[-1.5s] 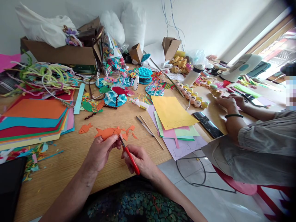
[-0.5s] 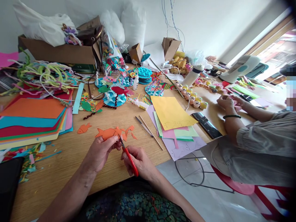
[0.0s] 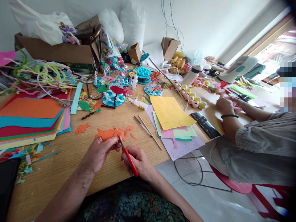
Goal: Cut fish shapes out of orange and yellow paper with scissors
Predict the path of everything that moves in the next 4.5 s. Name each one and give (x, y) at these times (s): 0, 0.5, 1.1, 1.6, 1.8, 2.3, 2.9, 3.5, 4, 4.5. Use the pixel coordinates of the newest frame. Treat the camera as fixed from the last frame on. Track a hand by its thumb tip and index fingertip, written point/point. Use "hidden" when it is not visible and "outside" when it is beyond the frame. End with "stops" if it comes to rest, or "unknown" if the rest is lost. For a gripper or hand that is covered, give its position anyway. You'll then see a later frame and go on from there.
larger orange paper fish: (107, 134) (108, 134) (109, 136) (109, 135) (109, 135) (110, 136) (111, 136) (113, 137) stops

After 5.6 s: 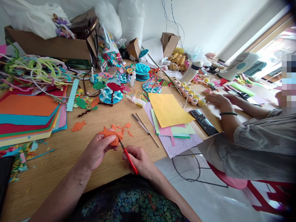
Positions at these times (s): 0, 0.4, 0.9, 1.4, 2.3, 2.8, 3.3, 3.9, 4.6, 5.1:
larger orange paper fish: (110, 136) (111, 137) (116, 138) (118, 139) (115, 141) stops
right hand: (120, 154)/(127, 161) (119, 154)/(124, 161) (122, 152)/(119, 160) (123, 150)/(120, 159) (122, 155)/(127, 163) (122, 157)/(128, 164) (122, 156)/(128, 164) (122, 157)/(126, 164) (123, 157)/(130, 165) (124, 157)/(130, 164)

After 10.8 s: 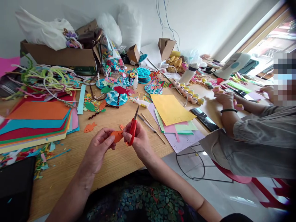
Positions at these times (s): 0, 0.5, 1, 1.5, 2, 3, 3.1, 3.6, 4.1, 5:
red-handled scissors: (134, 125) (133, 124) (132, 135) (131, 148) (131, 147) (132, 149) (132, 149) (136, 153) (139, 153) (141, 153)
larger orange paper fish: (116, 136) (114, 134) (107, 128) (108, 127) (109, 128) (110, 128) (110, 127) (112, 130) (115, 131) (117, 131)
left hand: (116, 137)/(115, 134) (120, 134)/(119, 138) (118, 130)/(117, 132) (120, 129)/(119, 130) (120, 129)/(120, 131) (121, 130)/(122, 131) (120, 129)/(121, 131) (121, 134)/(123, 138) (123, 136)/(125, 140) (124, 138)/(127, 141)
right hand: (121, 132)/(128, 129) (122, 131)/(128, 127) (125, 135)/(128, 141) (125, 145)/(131, 153) (124, 145)/(130, 153) (125, 147)/(132, 154) (125, 148)/(132, 155) (129, 151)/(136, 160) (132, 152)/(138, 161) (134, 155)/(141, 161)

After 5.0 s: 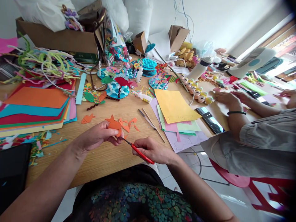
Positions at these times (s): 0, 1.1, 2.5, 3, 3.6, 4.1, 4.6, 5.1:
red-handled scissors: (137, 150) (138, 150) (139, 151) (139, 151) (139, 150) (142, 144) (143, 134) (151, 118)
larger orange paper fish: (114, 125) (115, 126) (118, 128) (118, 128) (118, 128) (111, 121) (117, 123) (112, 119)
left hand: (121, 133)/(123, 137) (122, 136)/(125, 138) (124, 137)/(126, 141) (124, 137)/(126, 141) (124, 137)/(126, 140) (118, 128)/(120, 131) (124, 126)/(126, 124) (119, 119)/(120, 123)
right hand: (130, 151)/(136, 158) (131, 152)/(139, 157) (135, 151)/(143, 156) (135, 151)/(142, 157) (135, 151)/(143, 156) (137, 143)/(142, 149) (137, 132)/(139, 137) (139, 123)/(142, 117)

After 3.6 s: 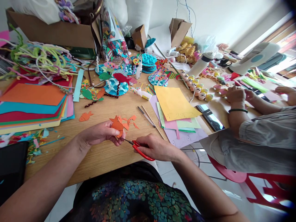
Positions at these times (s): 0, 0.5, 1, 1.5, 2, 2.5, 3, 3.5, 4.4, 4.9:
red-handled scissors: (138, 148) (141, 142) (142, 132) (150, 115) (154, 115) (156, 116) (157, 118) (145, 120) (139, 121) (133, 123)
larger orange paper fish: (117, 126) (109, 119) (116, 121) (110, 116) (119, 119) (120, 119) (119, 118) (117, 121) (121, 123) (116, 132)
left hand: (122, 135)/(124, 138) (117, 125)/(118, 129) (123, 124)/(125, 121) (117, 116)/(118, 121) (125, 118)/(127, 126) (125, 120)/(126, 128) (125, 119)/(124, 125) (129, 122)/(130, 118) (121, 121)/(119, 124) (113, 132)/(111, 137)
right hand: (134, 148)/(142, 154) (135, 140)/(141, 147) (136, 130)/(138, 135) (138, 120)/(141, 115) (141, 120)/(145, 114) (145, 117)/(147, 115) (145, 121)/(148, 117) (133, 124)/(138, 121) (129, 127)/(134, 124) (124, 130)/(128, 126)

